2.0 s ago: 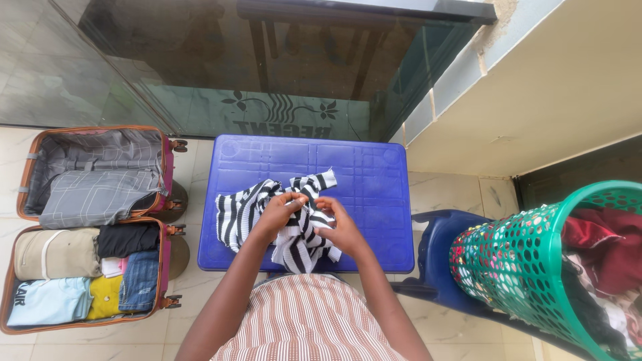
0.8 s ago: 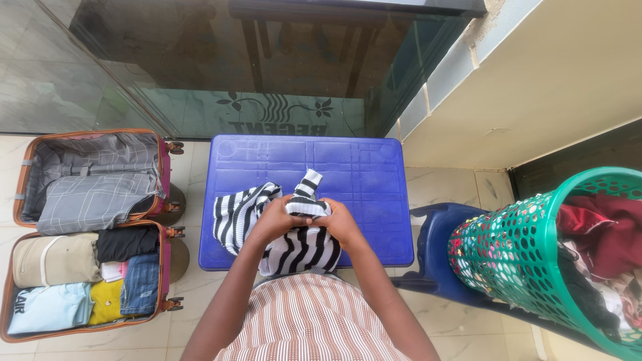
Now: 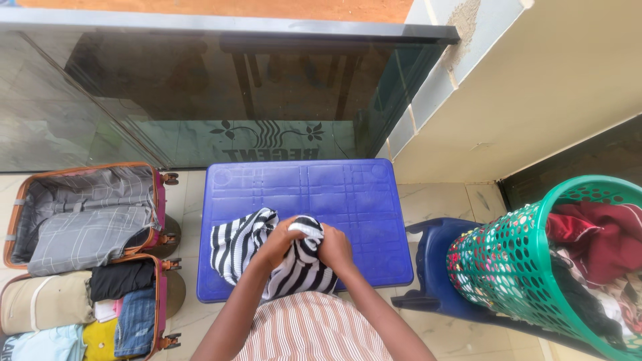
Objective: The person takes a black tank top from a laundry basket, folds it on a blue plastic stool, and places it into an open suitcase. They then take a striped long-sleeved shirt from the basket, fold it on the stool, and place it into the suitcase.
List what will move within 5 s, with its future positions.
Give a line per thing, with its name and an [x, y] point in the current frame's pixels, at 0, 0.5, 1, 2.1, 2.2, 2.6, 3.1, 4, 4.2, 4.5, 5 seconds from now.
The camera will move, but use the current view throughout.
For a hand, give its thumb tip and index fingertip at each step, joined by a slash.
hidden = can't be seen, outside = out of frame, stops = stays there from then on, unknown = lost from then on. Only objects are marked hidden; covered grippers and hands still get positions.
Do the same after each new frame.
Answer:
black and white striped long-sleeved shirt: [282, 261] [278, 257] [278, 263] [278, 262] [277, 262] [276, 264] [277, 266] [279, 263] [282, 262] [282, 256] [268, 258]
left hand: [306, 233]/[310, 218] [300, 235]/[300, 222] [292, 237]/[288, 229] [290, 239]/[282, 225] [292, 234]/[288, 226] [291, 245]/[282, 230] [294, 246]/[287, 229] [288, 244]/[287, 239] [296, 250]/[299, 240] [283, 235]/[299, 236] [257, 219]/[271, 218]
right hand: [321, 237]/[317, 231] [317, 238]/[314, 224] [299, 244]/[303, 227] [303, 240]/[305, 228] [302, 245]/[309, 229] [299, 242]/[300, 227] [305, 242]/[300, 228] [314, 243]/[298, 229] [315, 236]/[309, 230] [320, 221]/[308, 216] [424, 186]/[415, 194]

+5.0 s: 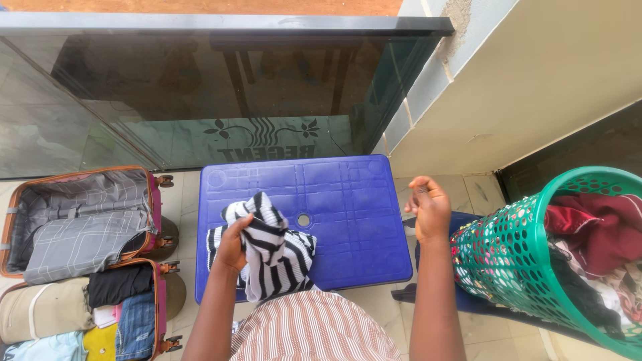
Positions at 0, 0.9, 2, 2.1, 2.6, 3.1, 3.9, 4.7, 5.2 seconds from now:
black and white striped long-sleeved shirt: [265, 253] [290, 237] [482, 170] [523, 234] [522, 251] [479, 240] [307, 228] [297, 240] [305, 236]
left hand: [252, 214]/[266, 213] [304, 208]/[309, 204] [466, 67]/[473, 45] [467, 172]/[513, 131] [478, 134]/[489, 130] [398, 121]/[394, 121] [233, 226]/[234, 219] [207, 220]/[206, 212] [214, 222]/[203, 214]
right hand: [420, 175]/[411, 183] [329, 210]/[327, 206] outside outside outside outside/[471, 345] [295, 252]/[308, 240] [344, 165]/[343, 164] [310, 257]/[316, 243]

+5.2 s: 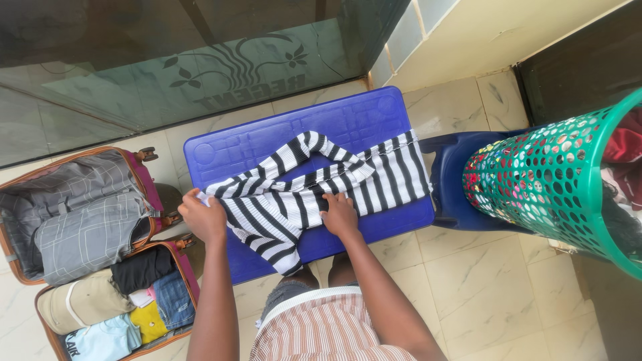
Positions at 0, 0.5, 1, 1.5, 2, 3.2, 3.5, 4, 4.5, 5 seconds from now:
black and white striped long-sleeved shirt: [311, 196] [314, 193] [328, 194] [350, 188] [400, 214] [492, 355] [457, 347] outside outside outside
left hand: [210, 200]/[196, 193] [267, 172]/[263, 172] [259, 201]/[267, 207] [308, 193]/[308, 203] [386, 223]/[366, 207] [487, 327]/[480, 305] [420, 295]/[431, 291] outside outside outside
right hand: [321, 215]/[324, 199] [326, 236]/[326, 222] [272, 239]/[281, 212] [327, 206]/[316, 201] [424, 227]/[406, 217] [530, 332]/[525, 313] outside/[551, 360] [406, 328]/[404, 318] [465, 342]/[460, 329] [542, 353]/[530, 337]

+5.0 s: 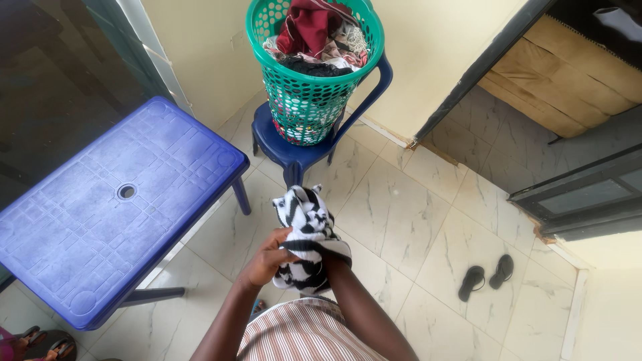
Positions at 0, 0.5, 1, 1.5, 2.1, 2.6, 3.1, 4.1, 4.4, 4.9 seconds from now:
black and white striped long-sleeved shirt: [308, 241] [316, 251] [291, 211] [168, 220] [92, 205] [34, 195] [82, 198] [128, 203] [127, 203] [131, 195]
left hand: [296, 255]/[311, 239] [316, 225]/[308, 225] [109, 254]/[126, 250] [115, 237]/[122, 184] [15, 251]/outside outside outside [33, 306]/[30, 317] [81, 215]/[70, 205] [92, 213]/[62, 216]
right hand: [301, 207]/[291, 202] [298, 214]/[284, 215] [507, 130]/[491, 130] [258, 221]/[264, 165] [145, 98]/[152, 94] [245, 106]/[238, 98] [189, 87]/[192, 80] [221, 156]/[224, 158] [234, 145]/[242, 157] [244, 147]/[258, 142]

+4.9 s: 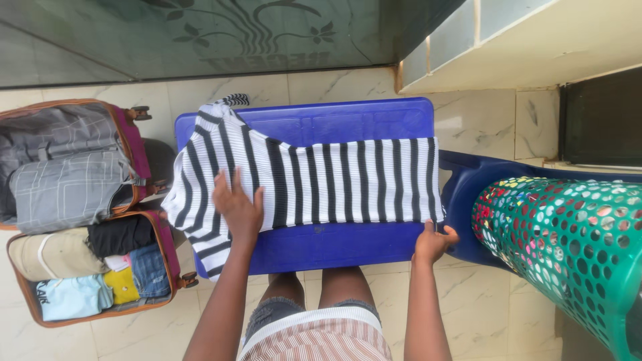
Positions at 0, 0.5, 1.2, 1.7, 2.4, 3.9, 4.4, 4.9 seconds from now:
black and white striped long-sleeved shirt: [299, 186] [294, 178] [288, 183] [306, 175] [316, 173] [311, 190] [307, 183] [287, 176]
left hand: [261, 188]/[236, 170] [217, 256]/[202, 257] [203, 236]/[206, 246] [269, 195]/[258, 184] [258, 216]/[253, 211] [223, 137]/[215, 138] [211, 158]/[211, 152] [151, 102]/[166, 92]
right hand: [429, 222]/[445, 228] [245, 273]/[252, 259] [275, 292]/[275, 289] [361, 243]/[367, 222] [403, 192]/[406, 187] [405, 201]/[417, 188] [203, 120]/[219, 111] [193, 152]/[195, 152]

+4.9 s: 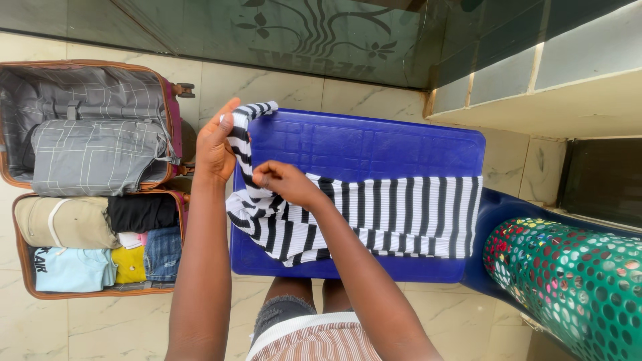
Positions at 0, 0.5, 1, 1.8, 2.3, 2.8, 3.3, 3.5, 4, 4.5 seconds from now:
black and white striped long-sleeved shirt: [351, 214] [350, 233] [375, 280] [396, 297] [365, 247] [367, 242] [367, 236] [373, 231] [365, 223] [367, 220]
left hand: [227, 116]/[239, 105] [291, 176]/[282, 138] [348, 217]/[336, 194] [370, 212]/[359, 193] [278, 196]/[268, 199] [274, 168]/[272, 173] [298, 221]/[295, 210] [262, 202]/[266, 201] [292, 200]/[277, 185] [304, 172]/[291, 158]
right hand: [257, 173]/[255, 170] [287, 157]/[300, 129] [344, 208]/[357, 204] [372, 235]/[384, 205] [454, 222]/[450, 211] [536, 231]/[518, 230] [490, 213]/[491, 205] [498, 205]/[499, 192] [454, 221]/[457, 210] [456, 209]/[455, 206]

